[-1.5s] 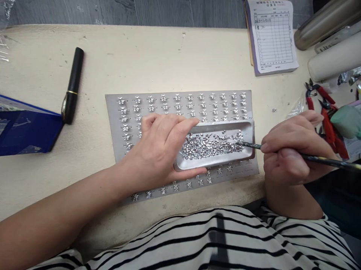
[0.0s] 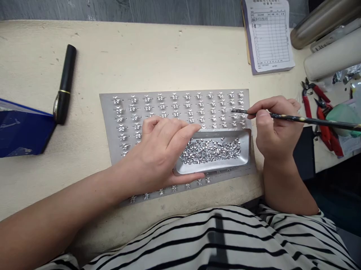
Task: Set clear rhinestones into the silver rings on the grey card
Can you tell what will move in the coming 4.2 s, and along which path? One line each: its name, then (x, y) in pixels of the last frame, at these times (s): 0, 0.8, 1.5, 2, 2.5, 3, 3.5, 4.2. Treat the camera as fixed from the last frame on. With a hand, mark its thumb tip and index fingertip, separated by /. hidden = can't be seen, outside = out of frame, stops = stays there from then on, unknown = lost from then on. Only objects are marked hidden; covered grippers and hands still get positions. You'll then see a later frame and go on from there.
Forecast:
black rhinestone picker pencil: (299, 119) (298, 120) hidden hidden hidden (291, 132) (286, 134) (286, 134)
left hand: (201, 170)/(200, 130) (195, 165)/(202, 129) (199, 168)/(201, 127) (201, 169)/(201, 127) (201, 169)/(200, 128) (200, 171)/(199, 131) (201, 173)/(199, 132) (196, 165)/(200, 132)

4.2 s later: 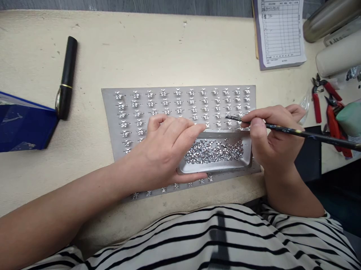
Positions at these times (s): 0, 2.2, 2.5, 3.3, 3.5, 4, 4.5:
black rhinestone picker pencil: (296, 133) (300, 142) (299, 126) (297, 134) (297, 135) (298, 131) (295, 139)
left hand: (199, 163)/(205, 130) (197, 162)/(206, 129) (199, 165)/(207, 133) (197, 162)/(205, 132) (195, 161)/(206, 133) (195, 161)/(205, 133) (192, 161)/(207, 133)
right hand: (254, 119)/(242, 123) (283, 128)/(262, 131) (265, 116)/(251, 119) (259, 121)/(247, 126) (257, 122)/(246, 127) (262, 120)/(250, 125) (252, 125)/(244, 130)

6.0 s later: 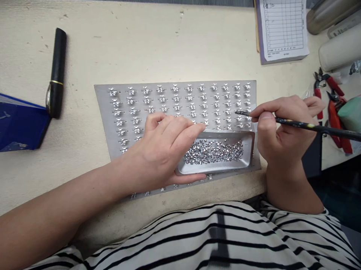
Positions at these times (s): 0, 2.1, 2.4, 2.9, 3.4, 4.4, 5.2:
metal tray of rhinestones: (214, 153) (216, 148) (216, 148) (217, 149) (216, 159) stops
black rhinestone picker pencil: (300, 125) (293, 172) (293, 173) (291, 172) (303, 140) (289, 136) (289, 134)
left hand: (190, 158)/(206, 130) (199, 163)/(204, 126) (201, 166)/(206, 126) (196, 161)/(205, 127) (197, 167)/(210, 138) (204, 179)/(208, 140) (205, 176)/(208, 139)
right hand: (264, 115)/(251, 120) (280, 162)/(255, 163) (268, 162)/(252, 165) (267, 162)/(250, 164) (282, 133)/(267, 136) (250, 128)/(245, 131) (251, 127)/(245, 129)

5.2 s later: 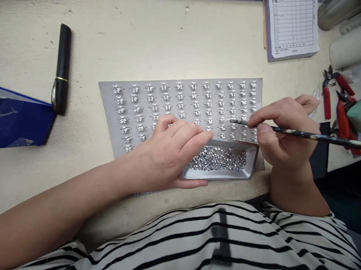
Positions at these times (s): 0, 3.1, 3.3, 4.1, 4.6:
metal tray of rhinestones: (219, 160) (219, 151) (219, 160) (218, 167) (217, 168)
black rhinestone picker pencil: (298, 133) hidden (287, 132) (282, 128) (281, 129)
left hand: (208, 175)/(212, 138) (206, 170)/(209, 130) (207, 178)/(211, 137) (207, 185)/(212, 146) (207, 185)/(211, 145)

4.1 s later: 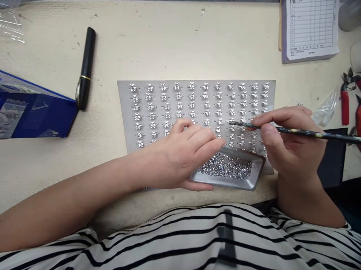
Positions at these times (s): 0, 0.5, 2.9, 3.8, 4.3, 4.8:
metal tray of rhinestones: (227, 167) (226, 168) (227, 165) (221, 185) stops
black rhinestone picker pencil: (297, 131) (296, 132) (304, 145) (291, 150) (290, 156) (290, 159)
left hand: (215, 185)/(222, 146) (215, 184)/(221, 145) (214, 182)/(222, 143) (210, 200)/(221, 163) stops
right hand: (260, 126)/(255, 128) (261, 126)/(255, 127) (299, 139)/(272, 140) (248, 138)/(244, 141) (250, 140)/(242, 143) (254, 143)/(245, 147)

